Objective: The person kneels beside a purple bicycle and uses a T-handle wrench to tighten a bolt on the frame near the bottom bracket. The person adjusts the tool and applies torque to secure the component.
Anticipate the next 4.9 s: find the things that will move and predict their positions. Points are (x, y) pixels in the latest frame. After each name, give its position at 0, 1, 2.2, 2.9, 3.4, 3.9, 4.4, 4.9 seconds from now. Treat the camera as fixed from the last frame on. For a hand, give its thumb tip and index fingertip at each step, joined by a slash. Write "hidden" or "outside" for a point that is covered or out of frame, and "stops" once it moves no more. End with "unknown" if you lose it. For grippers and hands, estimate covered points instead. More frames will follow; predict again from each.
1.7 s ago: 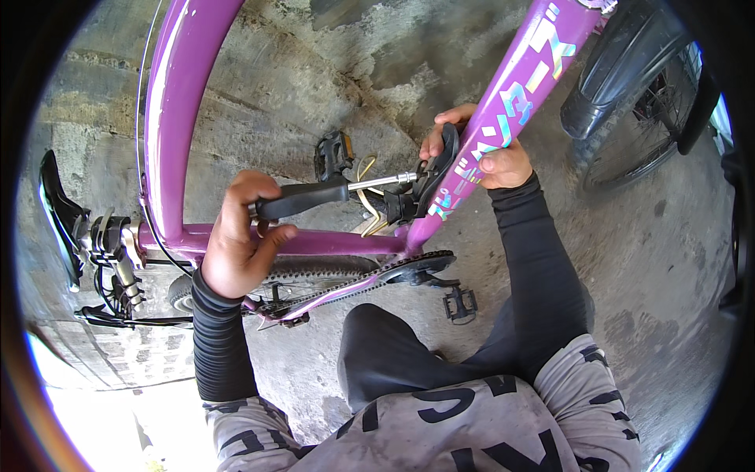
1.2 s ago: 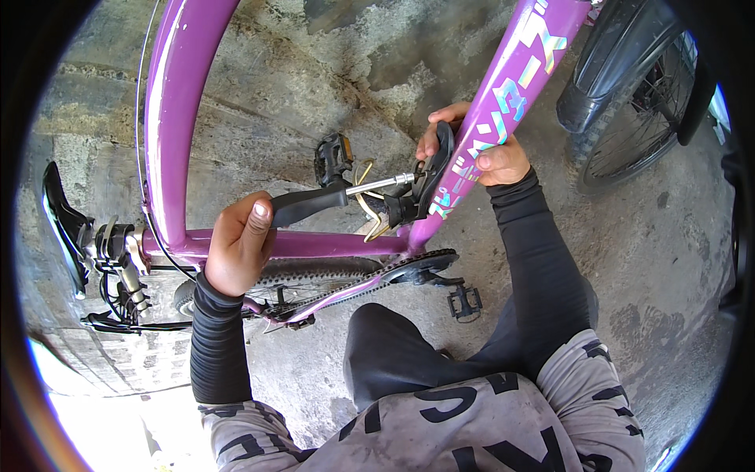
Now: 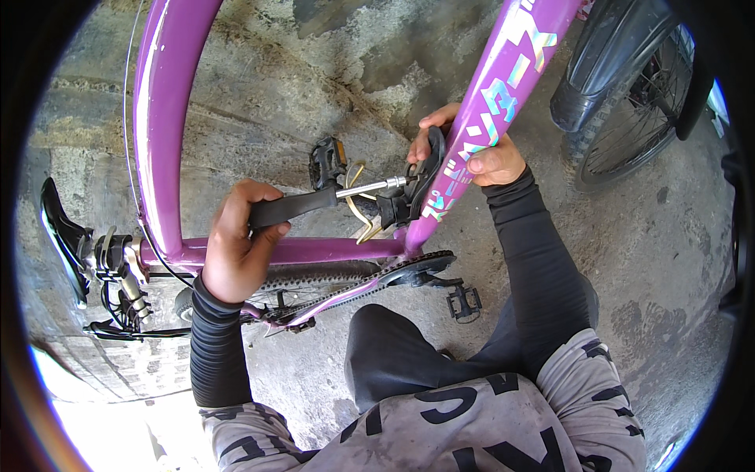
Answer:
black-handled socket screwdriver: (324, 198) (328, 200) (325, 199) (318, 202) (302, 198) (297, 199) (309, 202) (324, 200)
left hand: (287, 218)/(277, 193) (280, 209)/(274, 204) (290, 221)/(276, 202) (265, 209)/(273, 222) (243, 199)/(260, 221) (242, 203)/(253, 212) (244, 202)/(262, 217) (244, 197)/(282, 203)
right hand: (473, 166)/(421, 120) (476, 171)/(418, 121) (476, 173)/(418, 122) (465, 167)/(418, 119) (460, 167)/(410, 107) (455, 167)/(401, 113) (462, 166)/(410, 116) (483, 163)/(429, 115)

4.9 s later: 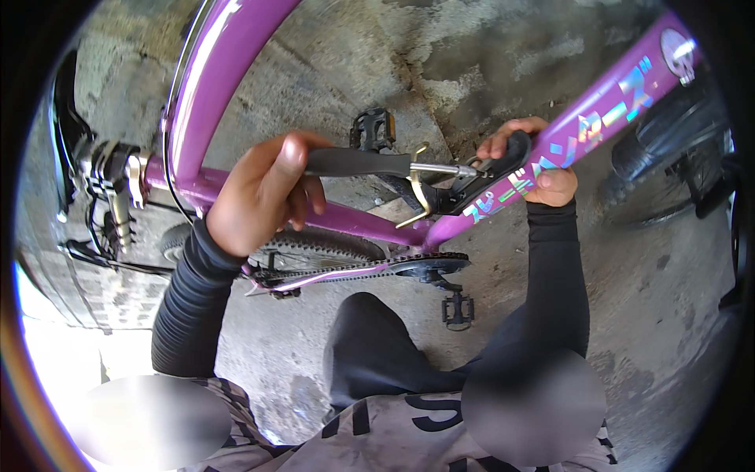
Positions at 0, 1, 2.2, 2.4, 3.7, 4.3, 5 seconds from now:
black-handled socket screwdriver: (387, 165) (381, 176) (385, 167) (390, 166) (389, 170) (391, 148) (391, 150)
left hand: (304, 132)/(331, 156) (342, 149)/(335, 157) (345, 145)/(324, 200) (318, 195)/(327, 147) (356, 127)/(342, 157) (358, 140)/(355, 139) (358, 119)/(362, 142)
right hand: (543, 181)/(505, 118) (555, 186)/(527, 119) stops

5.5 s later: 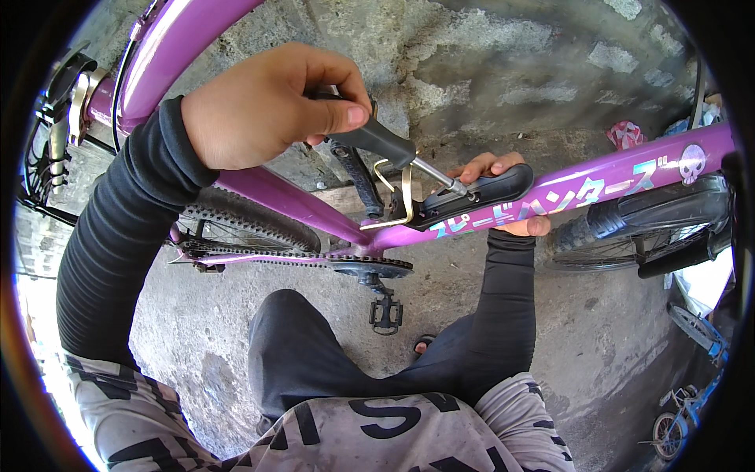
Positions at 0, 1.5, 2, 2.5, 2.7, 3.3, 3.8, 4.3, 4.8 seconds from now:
black-handled socket screwdriver: (388, 144) (387, 147) (382, 145) (381, 149) (384, 151) (387, 151) (387, 145) (384, 165) (389, 160)
left hand: (360, 120)/(359, 117) (358, 127)/(330, 120) (348, 134)/(346, 108) (334, 160)/(337, 123) (360, 108)/(314, 149) (353, 139)/(329, 129) (353, 139)/(328, 116) (346, 129)/(314, 155) (347, 133)/(317, 156)

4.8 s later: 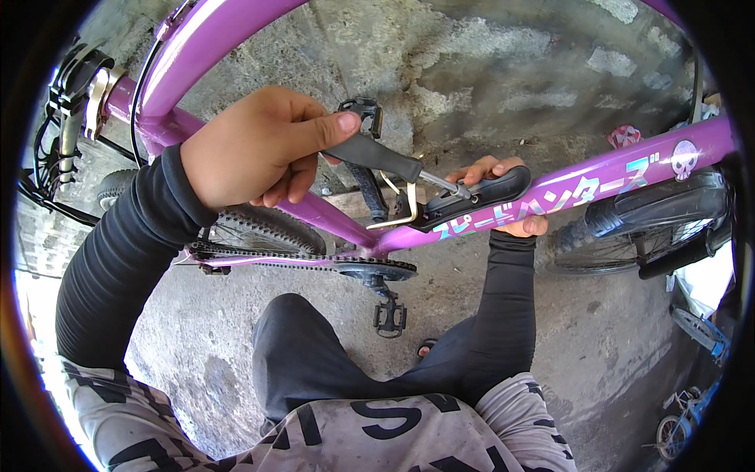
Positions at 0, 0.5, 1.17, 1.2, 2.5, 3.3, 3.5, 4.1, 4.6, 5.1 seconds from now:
left hand: (354, 135)/(324, 158) (355, 134)/(339, 148) (350, 169)/(343, 136) (341, 171)/(343, 134) (335, 164)/(344, 142) (327, 150)/(351, 128) (359, 157)/(346, 132) (344, 153)/(346, 131) (338, 151)/(381, 118) (335, 87)/(344, 90)

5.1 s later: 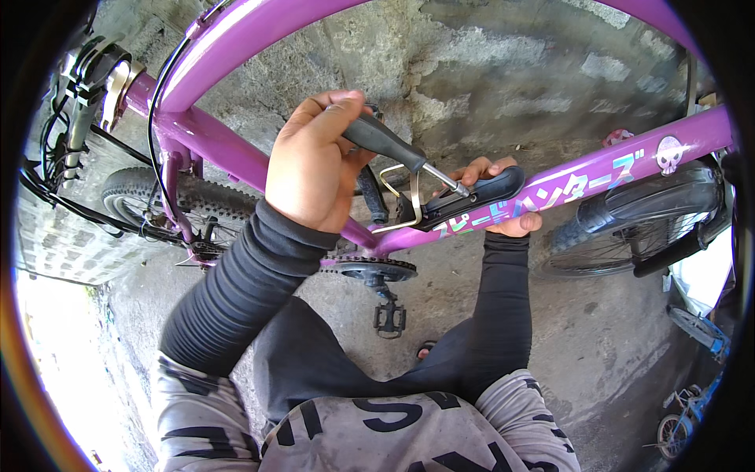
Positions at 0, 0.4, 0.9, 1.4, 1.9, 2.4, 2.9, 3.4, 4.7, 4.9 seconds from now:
black-handled socket screwdriver: (402, 151) (407, 161) (409, 164) (407, 160) (418, 161) (428, 182) (417, 184) (400, 185) (386, 175) (390, 176)
left hand: (349, 92)/(356, 96) (340, 72)/(348, 102) (336, 71)/(351, 114) (337, 79)/(355, 96) (338, 84)/(352, 101) (343, 102)/(351, 134) (332, 89)/(356, 136) (319, 88)/(350, 125) (276, 99)/(331, 145) (275, 110)/(330, 153)
right hand: (527, 229)/(494, 169) (528, 231)/(496, 171) (530, 233)/(495, 170) (532, 234)/(498, 172) (540, 236)/(504, 176) (535, 241)/(509, 183) (531, 240)/(504, 183) (530, 238)/(498, 179) stops

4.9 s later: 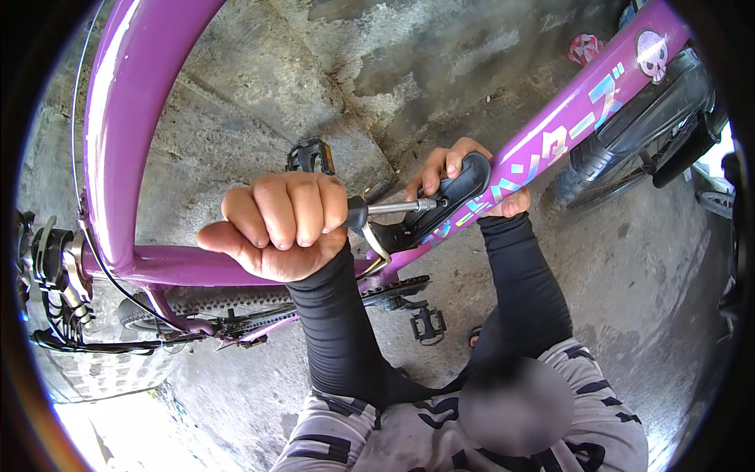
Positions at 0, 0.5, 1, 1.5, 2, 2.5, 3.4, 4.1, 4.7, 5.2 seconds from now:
black-handled socket screwdriver: (348, 212) (335, 207) (342, 215) (347, 214) (354, 212) (339, 210) (331, 203) stops
left hand: (188, 235)/(260, 243) (202, 203)/(251, 203) (195, 200)/(248, 214) (211, 211)/(259, 236) (220, 259)/(267, 243) (220, 199)/(258, 206) (311, 371)/(313, 367) (329, 440)/(367, 446) (67, 323)/(69, 319) (81, 301)/(81, 299)
right hand: (513, 217)/(456, 169) (513, 220)/(452, 169) (514, 217)/(454, 170) (512, 217)/(454, 170) (516, 216)/(455, 169) (513, 216)/(452, 168) (510, 211)/(458, 164) (511, 193)/(464, 150) (519, 193)/(473, 146) (522, 195)/(474, 148)

